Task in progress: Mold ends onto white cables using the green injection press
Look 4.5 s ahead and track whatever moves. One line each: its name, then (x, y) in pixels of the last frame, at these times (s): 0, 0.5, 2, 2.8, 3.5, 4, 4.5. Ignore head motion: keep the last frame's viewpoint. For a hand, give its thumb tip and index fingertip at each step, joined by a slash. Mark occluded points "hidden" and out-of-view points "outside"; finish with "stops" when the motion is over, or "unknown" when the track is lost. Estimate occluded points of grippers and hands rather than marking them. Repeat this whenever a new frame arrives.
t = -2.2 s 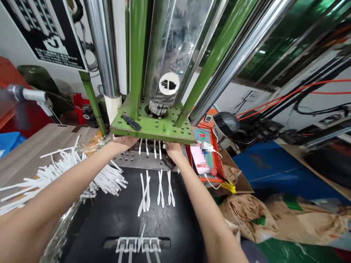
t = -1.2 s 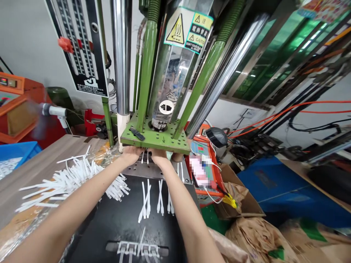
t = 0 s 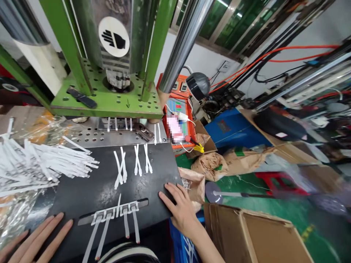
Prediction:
metal mold insert bar: (114, 212) (114, 212) (120, 207) (85, 231) (85, 231) (85, 231) (104, 214)
bunch of white cables: (114, 234) (114, 234) (117, 229) (122, 167) hidden hidden (119, 167)
flat white cable: hidden hidden hidden hidden hidden outside (106, 222)
right hand: (178, 214)/(159, 193) (176, 211)/(160, 193) (159, 200)/(152, 191) (176, 136)/(177, 131) (104, 153)/(101, 150) (103, 154)/(99, 155) (129, 211)/(121, 213)

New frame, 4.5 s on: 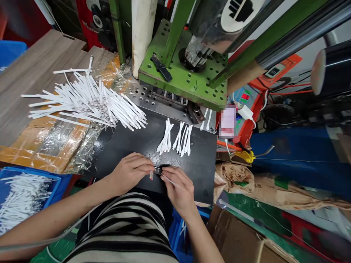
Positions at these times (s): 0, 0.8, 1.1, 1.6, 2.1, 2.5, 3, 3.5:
metal mold insert bar: hidden hidden hidden hidden (183, 80) (183, 80) (189, 75) (187, 83)
white plastic runner: (184, 78) (184, 78) (184, 78) (184, 78) (184, 78) (184, 78) (190, 73) (187, 82)
pair of white cables: hidden hidden hidden hidden (172, 87) (172, 87) (177, 84) (175, 94)
pair of white cables: hidden hidden hidden hidden (188, 93) (188, 93) (193, 91) (194, 100)
flat white cable: (151, 175) (148, 186) (151, 185) (151, 185) (151, 185) (150, 186) (150, 183) (150, 183)
flat white cable: (172, 182) (164, 188) (164, 184) (164, 184) (164, 184) (163, 185) (160, 183) (160, 183)
flat white cable: hidden hidden hidden hidden (120, 171) (137, 181) (139, 177) (139, 177)
flat white cable: hidden hidden hidden hidden (180, 189) (173, 192) (172, 186) (172, 186)
left hand: (151, 170)/(155, 171) (148, 171)/(153, 170) (148, 170)/(150, 168) (132, 132)/(134, 135) (136, 159)/(142, 158) (141, 169)/(146, 169) (163, 91)/(171, 85) (170, 86)/(175, 75)
right hand: (164, 176)/(159, 174) (163, 175)/(157, 176) (160, 151)/(150, 151) (147, 125)/(144, 127) (168, 178)/(166, 176) (169, 176)/(165, 178) unknown

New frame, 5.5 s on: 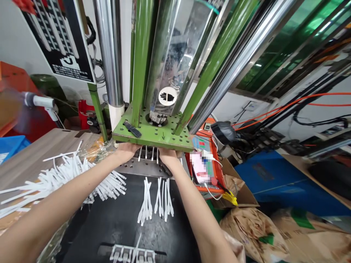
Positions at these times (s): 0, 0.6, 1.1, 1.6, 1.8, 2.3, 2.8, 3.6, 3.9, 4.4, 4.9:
metal mold insert bar: (133, 255) (133, 255) (133, 255) (133, 255) (133, 255) (133, 255) (131, 253) (140, 252) (143, 252) (133, 259) (133, 259)
white plastic runner: (134, 251) (134, 251) (134, 251) (134, 251) (134, 251) (134, 251) (133, 248) (229, 252) hidden hidden hidden
pair of white cables: hidden outside outside outside outside outside outside outside outside (139, 201) (134, 194)
pair of white cables: hidden outside outside outside outside outside outside outside outside (180, 202) hidden
left hand: (138, 146)/(143, 142) (125, 163)/(139, 154) outside/(90, 250) outside/(90, 249) outside/(88, 249) outside/(89, 249) outside/(103, 240) unknown

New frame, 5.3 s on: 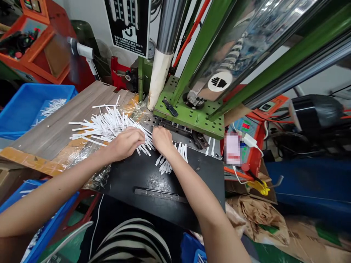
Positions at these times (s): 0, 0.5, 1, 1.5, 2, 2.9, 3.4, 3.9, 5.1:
metal mold insert bar: (186, 115) (186, 115) (186, 115) (186, 115) (186, 115) (186, 115) (185, 113) (190, 127) (176, 190)
metal mold insert bar: (161, 195) (161, 193) (163, 195) (160, 194) (160, 194) (162, 193) (161, 194) (161, 194) (174, 120)
white plastic runner: hidden hidden hidden hidden hidden (186, 114) (189, 120) (192, 125) (178, 189)
flat white cable: (179, 120) (179, 120) (179, 120) (179, 120) (179, 120) (179, 120) (179, 120) (188, 134) (180, 205)
flat white cable: (187, 123) (187, 123) (187, 123) (187, 123) (187, 123) (187, 123) (187, 123) (199, 137) (194, 205)
flat white cable: (175, 118) (175, 118) (175, 118) (175, 118) (175, 118) (175, 118) (174, 118) (180, 129) (170, 199)
flat white cable: (192, 125) (192, 125) (192, 125) (192, 125) (192, 125) (192, 125) (192, 125) (208, 139) (205, 208)
flat white cable: hidden hidden (160, 214) (160, 213) (160, 213) (156, 214) (156, 206) (156, 206) (166, 129)
flat white cable: hidden (188, 196) (178, 226) (177, 217) (177, 217) (175, 219) (172, 212) (172, 212) (179, 133)
flat white cable: hidden hidden hidden hidden (130, 146) (147, 210) (149, 203) (149, 203) (161, 125)
flat white cable: hidden hidden hidden hidden (151, 153) (184, 220) (181, 215) (181, 215) (188, 135)
left hand: (141, 141)/(143, 143) (149, 186)/(156, 185) (157, 197)/(161, 197) (140, 159)/(142, 159) (130, 141)/(134, 140) (149, 194)/(154, 196) (174, 116)/(177, 109) (166, 124)/(173, 116) (160, 119)/(165, 116)
right hand: (156, 135)/(154, 134) (174, 194)/(170, 194) (171, 202)/(166, 203) (158, 164)/(154, 166) (165, 163)/(161, 165) (177, 204)/(172, 204) (201, 115)/(200, 107) (209, 137)/(201, 127) (191, 132)/(184, 124)

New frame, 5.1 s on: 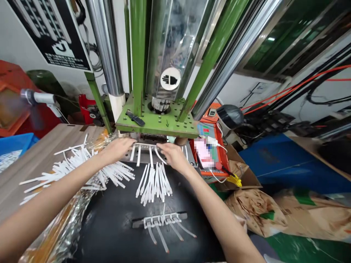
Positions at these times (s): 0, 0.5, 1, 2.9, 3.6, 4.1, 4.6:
metal mold insert bar: (160, 220) (160, 220) (160, 220) (160, 220) (157, 224) (152, 222) (148, 225)
metal mold insert bar: (145, 145) (154, 136) (152, 135) hidden hidden hidden hidden
white plastic runner: (162, 217) (162, 217) (162, 217) (162, 217) (153, 209) (238, 237) hidden
flat white cable: (162, 239) (162, 239) (162, 239) (162, 239) (156, 240) (147, 245) (143, 242)
flat white cable: (177, 232) (177, 232) (177, 232) (177, 232) (171, 236) (160, 242) hidden
flat white cable: (152, 235) (152, 235) (152, 235) (152, 235) (147, 234) (135, 241) (140, 242)
flat white cable: (186, 230) (186, 230) (186, 230) (186, 230) (182, 245) (173, 242) hidden
flat white cable: (139, 156) (149, 143) (149, 143) hidden hidden hidden hidden
flat white cable: (151, 156) (158, 144) (157, 144) hidden hidden hidden hidden
flat white cable: (133, 153) (146, 141) (144, 142) hidden hidden hidden hidden
flat white cable: (160, 156) (165, 142) hidden hidden hidden hidden hidden
right hand: (162, 151)/(155, 145) (167, 137)/(164, 129) (161, 137)/(155, 132) (197, 254)/(190, 229) (160, 187)/(153, 192) (249, 231)/(247, 226) (166, 228)/(158, 227)

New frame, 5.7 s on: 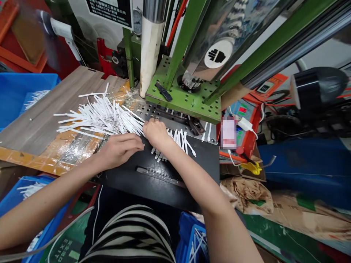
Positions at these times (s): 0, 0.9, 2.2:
flat white cable: hidden (157, 180) (159, 189)
flat white cable: (135, 116) (184, 188) (176, 191)
left hand: (141, 147)/(144, 150) (160, 177)/(162, 179) (126, 136)/(132, 135)
right hand: (149, 129)/(148, 129) (173, 184)/(168, 182) (162, 135)/(157, 136)

